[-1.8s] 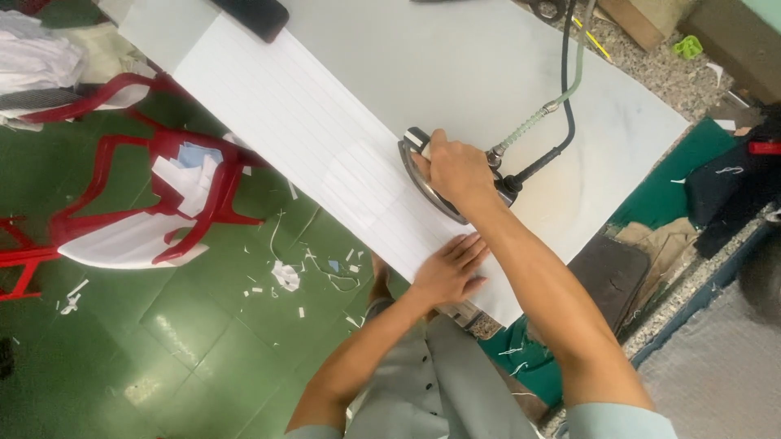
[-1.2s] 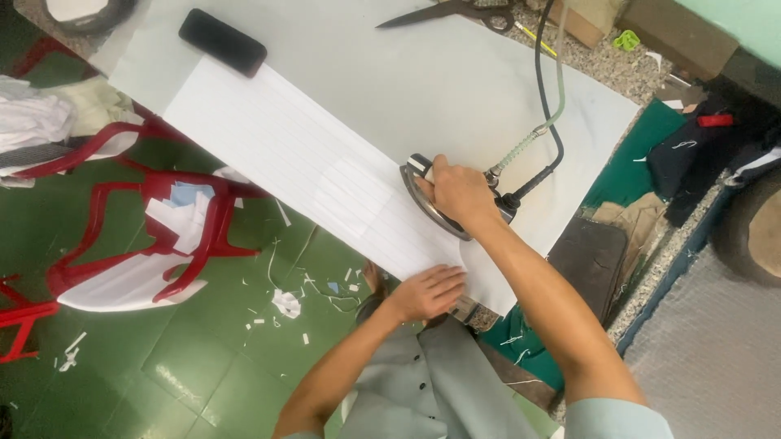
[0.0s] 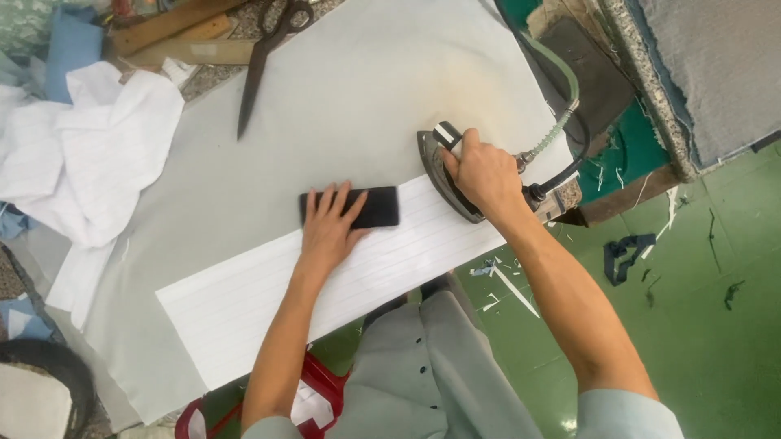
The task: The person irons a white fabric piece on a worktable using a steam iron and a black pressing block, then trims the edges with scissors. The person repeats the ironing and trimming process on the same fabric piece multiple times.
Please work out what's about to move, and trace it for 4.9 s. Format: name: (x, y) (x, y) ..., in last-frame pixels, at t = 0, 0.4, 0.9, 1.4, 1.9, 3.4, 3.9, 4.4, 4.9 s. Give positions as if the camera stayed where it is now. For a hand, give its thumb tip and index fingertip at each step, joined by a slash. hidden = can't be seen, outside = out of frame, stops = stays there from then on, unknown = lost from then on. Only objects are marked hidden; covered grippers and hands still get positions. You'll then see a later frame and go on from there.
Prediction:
steam iron: (464, 178) (477, 149) (475, 107) (434, 71) (462, 83) stops
black pressing block: (350, 209) (401, 186) (442, 170) (464, 165) (367, 142) (355, 107) stops
white striped fabric piece: (330, 278) (330, 278) (330, 278) (330, 278) (330, 278) (340, 267) (263, 301) (247, 305) (230, 310)
left hand: (365, 233)/(365, 192) (396, 216)/(402, 184) (435, 204)/(438, 170) (465, 191)/(462, 158) (382, 164)/(362, 135) (265, 302)/(228, 290) (159, 326)/(119, 317) (187, 305)/(149, 297) (365, 219)/(328, 207)
right hand: (443, 155)/(468, 157) (455, 128)/(481, 127) (455, 88)/(479, 81) (404, 50)/(424, 27) (460, 74)/(459, 38) (373, 273)/(374, 241) (294, 310)/(284, 282) (385, 202)/(386, 181) (290, 39)/(268, 24)

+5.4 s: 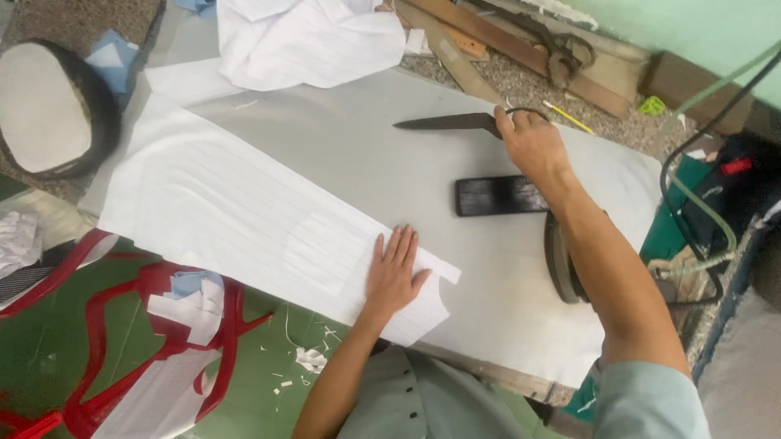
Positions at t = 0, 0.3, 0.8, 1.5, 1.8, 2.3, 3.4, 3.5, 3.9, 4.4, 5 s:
white striped fabric piece: (269, 226) (269, 226) (278, 235) (292, 257) (292, 257) (292, 257) (292, 257) (292, 257) (292, 257) (292, 257) (285, 237)
large dark scissors: (478, 122) (505, 222) (484, 403) (491, 383) (488, 380) (489, 381) (477, 373) (475, 374) (470, 375) (465, 374) (478, 382)
left hand: (432, 270)/(417, 236) (444, 292)/(434, 253) (428, 342)/(428, 327) (433, 332)/(421, 296) (434, 331)/(422, 296) (434, 332)/(422, 296) (432, 331)/(421, 295) (432, 331)/(421, 296) (430, 332)/(420, 297) (429, 332)/(419, 296) (423, 320)/(414, 319)
right hand: (513, 141)/(504, 113) (494, 271)/(522, 240) outside/(477, 425) (502, 414)/(503, 426) (494, 410)/(497, 417) (491, 411)/(498, 416) (479, 404)/(480, 402) (475, 405)/(478, 403) (468, 406)/(470, 414) (464, 403)/(463, 412) (480, 413)/(462, 415)

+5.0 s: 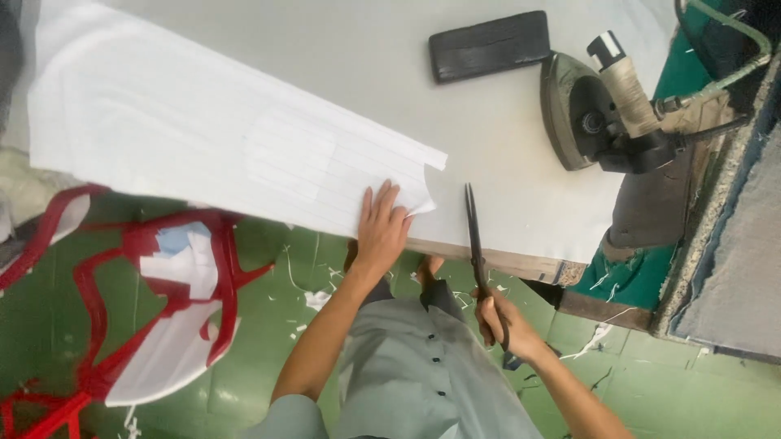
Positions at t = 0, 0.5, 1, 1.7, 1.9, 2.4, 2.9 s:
white striped fabric piece: (232, 132) (209, 123) (203, 115) (204, 119) (207, 122) (212, 130) (212, 130)
large dark scissors: (480, 268) (419, 236) (413, 232) (420, 238) (455, 260) (498, 129) outside
left hand: (413, 216)/(403, 216) (384, 192)/(380, 198) (386, 193)/(381, 197) (386, 198)/(386, 198) (396, 203)/(394, 191) (445, 204)/(453, 190) (357, 153)/(357, 136)
right hand: (485, 297)/(467, 307) (419, 264)/(400, 278) (400, 255)/(391, 260) (410, 264)/(395, 271) (430, 288)/(425, 279) (469, 177)/(499, 162) outside

